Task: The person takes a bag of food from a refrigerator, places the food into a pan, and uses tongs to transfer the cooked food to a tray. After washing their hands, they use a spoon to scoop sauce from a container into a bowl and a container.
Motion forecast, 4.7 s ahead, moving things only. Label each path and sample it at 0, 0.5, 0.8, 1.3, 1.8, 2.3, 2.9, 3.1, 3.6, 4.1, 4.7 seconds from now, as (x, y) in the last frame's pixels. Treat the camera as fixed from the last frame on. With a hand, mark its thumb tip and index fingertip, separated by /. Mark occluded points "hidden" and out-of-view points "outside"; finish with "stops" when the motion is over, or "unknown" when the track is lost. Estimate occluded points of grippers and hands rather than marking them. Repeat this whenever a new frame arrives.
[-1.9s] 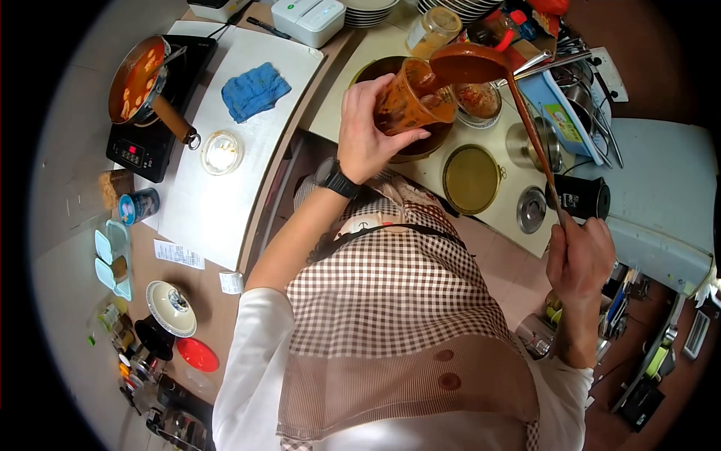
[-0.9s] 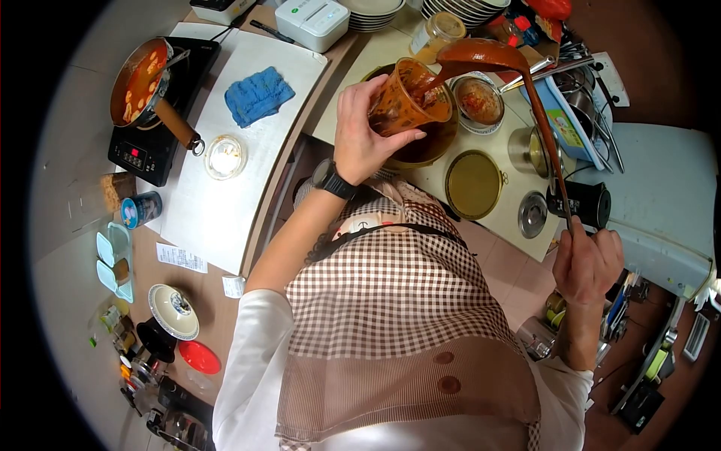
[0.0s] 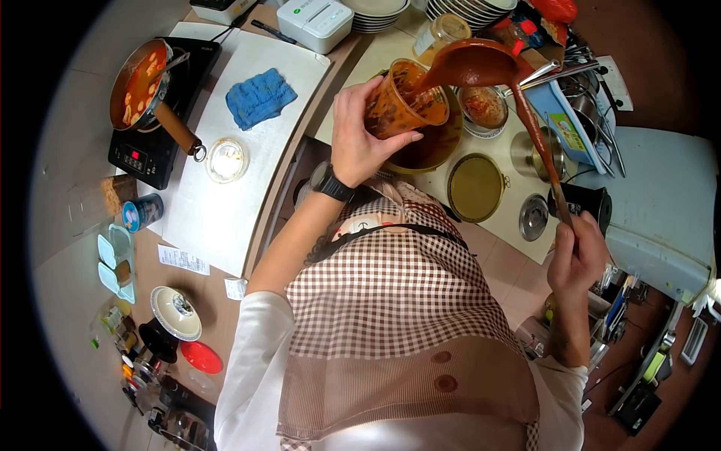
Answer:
clear plastic sauce cup: (406, 100) (405, 101) (410, 102) (383, 114) (381, 126) (379, 133) (412, 115) stops
long-handled metal ladle: (519, 97) (497, 113) (505, 107) (462, 122) (446, 129) (470, 125) (511, 108) (526, 98) (563, 86) (577, 100) (612, 108)
left hand: (416, 136)/(381, 80) (414, 137)/(382, 81) (415, 137)/(387, 81) (394, 150)/(356, 99) (388, 158)/(354, 106) (383, 166)/(353, 114) (424, 145)/(393, 90) stops
right hand: (562, 221)/(563, 215) (564, 197)/(552, 198) (582, 192)/(567, 195) (501, 176)/(503, 178) (466, 145)/(468, 156) (538, 150)/(530, 162) (583, 225)/(581, 224) (584, 237)/(581, 232) (591, 244)/(591, 235) (583, 251)/(591, 242) (599, 260)/(605, 254)

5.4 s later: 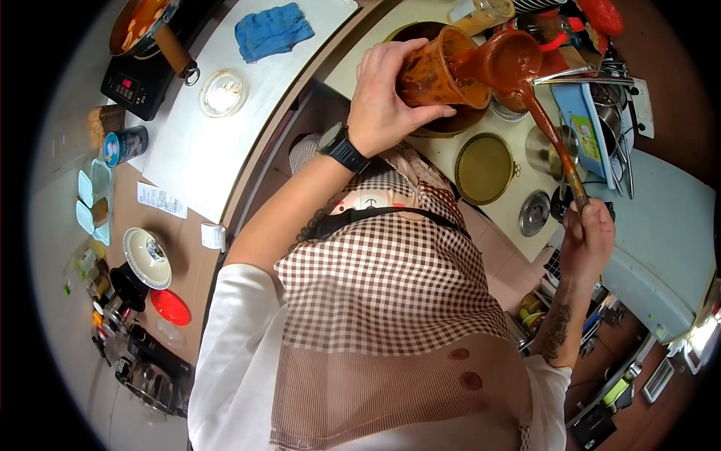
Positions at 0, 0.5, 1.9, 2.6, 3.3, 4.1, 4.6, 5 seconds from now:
clear plastic sauce cup: (443, 71) (425, 70) (434, 62) (442, 56) (444, 55) (444, 52) (436, 50) (427, 52)
long-handled metal ladle: (535, 110) (528, 113) (555, 85) (590, 75) (605, 78) (631, 84) (597, 76) (539, 82)
left hand: (445, 111)/(426, 44) (425, 111)/(395, 44) (435, 96)/(414, 31) (448, 90)/(422, 26) (449, 92)/(425, 26) (454, 90)/(422, 23) (440, 85)/(408, 19) (425, 86)/(398, 25)
right hand: (590, 203)/(575, 204) (562, 164)/(559, 166) (641, 195)/(624, 201) (599, 232)/(599, 225) (597, 238)/(607, 228) (611, 249)/(626, 240) (595, 227)/(600, 216) (603, 190)/(586, 190)

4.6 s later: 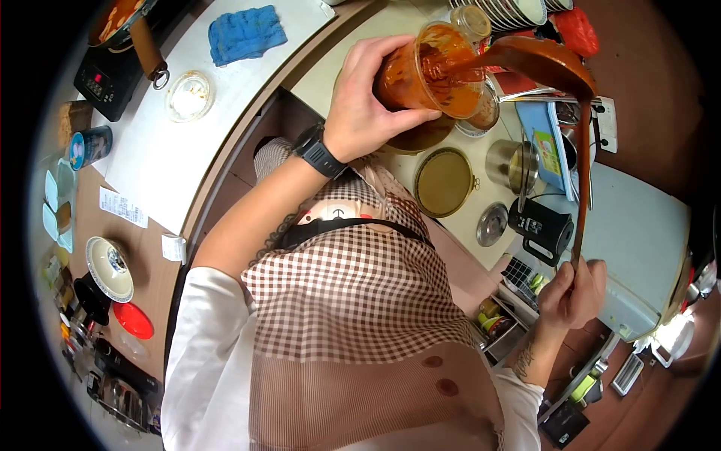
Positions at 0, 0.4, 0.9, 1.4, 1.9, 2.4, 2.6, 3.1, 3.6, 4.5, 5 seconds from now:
clear plastic sauce cup: (431, 74) (421, 75) (428, 74) (393, 79) (416, 76) (414, 98) (419, 104) (423, 108) (365, 124) (167, 351) (146, 328)
long-handled metal ladle: (585, 115) (524, 114) (531, 131) (465, 134) (520, 129) (520, 129) (520, 129) hidden hidden hidden hidden
left hand: (428, 111)/(409, 39) (413, 110)/(396, 44) (421, 111)/(401, 43) (414, 129)/(377, 47) (448, 140)/(392, 40) (436, 147)/(400, 62) (428, 154)/(416, 64) (442, 162)/(396, 63) (400, 174)/(322, 94) (180, 355)/(158, 357) (163, 339)/(140, 325)
right hand: (568, 258)/(574, 248) (576, 222)/(560, 221) (594, 219)/(581, 210) (491, 178)/(494, 183) (511, 152)/(491, 97) (535, 155)/(484, 87) (549, 152)/(501, 87) (531, 168)/(508, 103) (572, 121)/(510, 104) (152, 282)/(126, 276) (142, 258)/(130, 249)

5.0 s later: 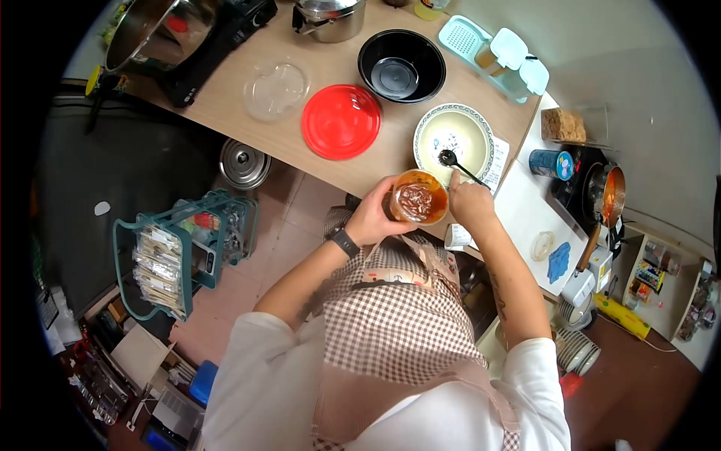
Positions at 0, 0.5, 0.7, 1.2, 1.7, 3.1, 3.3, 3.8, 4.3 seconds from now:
clear plastic sauce cup: (418, 198) (432, 201) (432, 205) (418, 200) (403, 197) (340, 358) (298, 414) outside outside
white bowl with patterned rim: (454, 143) (452, 146) (454, 149) (455, 164) (460, 178) (460, 178) (460, 178) hidden hidden
left hand: (413, 226)/(406, 178) (424, 231)/(427, 183) (423, 231)/(428, 184) (410, 224)/(420, 180) (399, 227)/(399, 176) (363, 359)/(328, 354) (309, 413)/(285, 413) outside outside
right hand: (460, 194)/(457, 170) (457, 200)/(448, 172) (453, 202)/(449, 175) (420, 213)/(422, 209) (470, 194)/(470, 173) (461, 272)/(421, 260) (320, 329)/(311, 318) (216, 398)/(222, 391) outside/(228, 450)

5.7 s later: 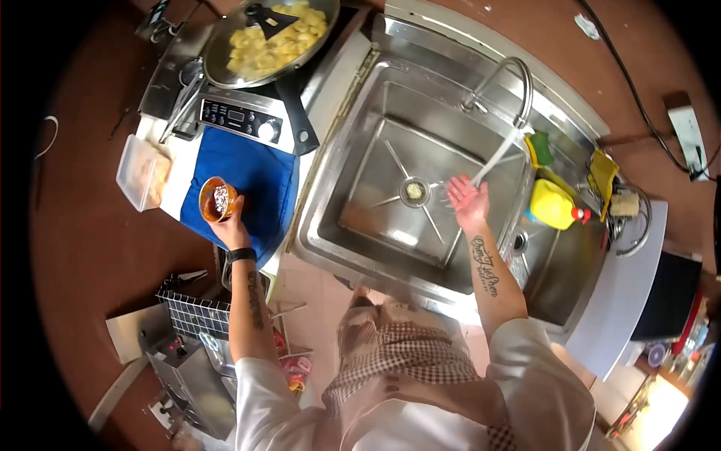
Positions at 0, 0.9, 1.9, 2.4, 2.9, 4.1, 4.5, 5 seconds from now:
left hand: (240, 197)/(214, 193) (322, 339)/(318, 329) (323, 324)/(320, 320) (326, 322)/(320, 320) (326, 328)/(322, 323) (438, 215)/(432, 207) (491, 179)/(488, 173) (457, 193)/(455, 192)
right hand: (486, 181)/(460, 174) (493, 189)/(465, 177) (490, 182)/(462, 176) (490, 186)/(463, 180) (490, 187)/(467, 179) (475, 171)/(473, 174) (497, 177)/(480, 171) (470, 173)/(466, 180)

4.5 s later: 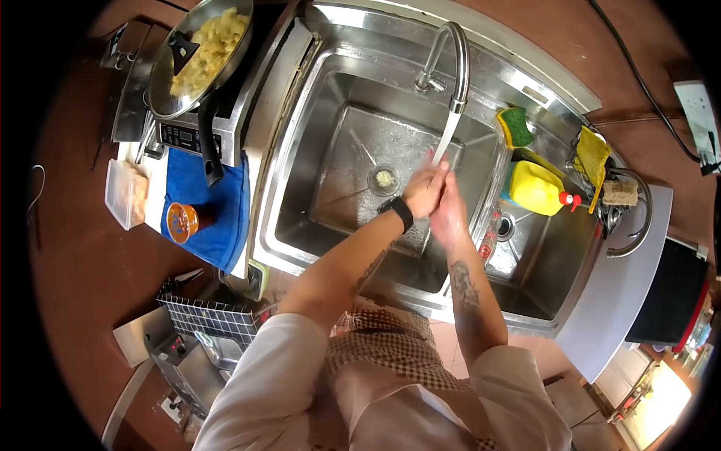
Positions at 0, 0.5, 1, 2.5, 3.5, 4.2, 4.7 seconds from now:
clear plastic sauce cup: (186, 221) (186, 221) (186, 221) (197, 310) outside outside outside
left hand: (446, 170)/(448, 160) (410, 186)/(410, 184) (381, 210)/(378, 202) (207, 310)/(186, 309) outside outside outside
right hand: (453, 167)/(436, 160) (430, 161)/(426, 169) (438, 103)/(426, 102) (405, 206)/(406, 194) outside outside outside

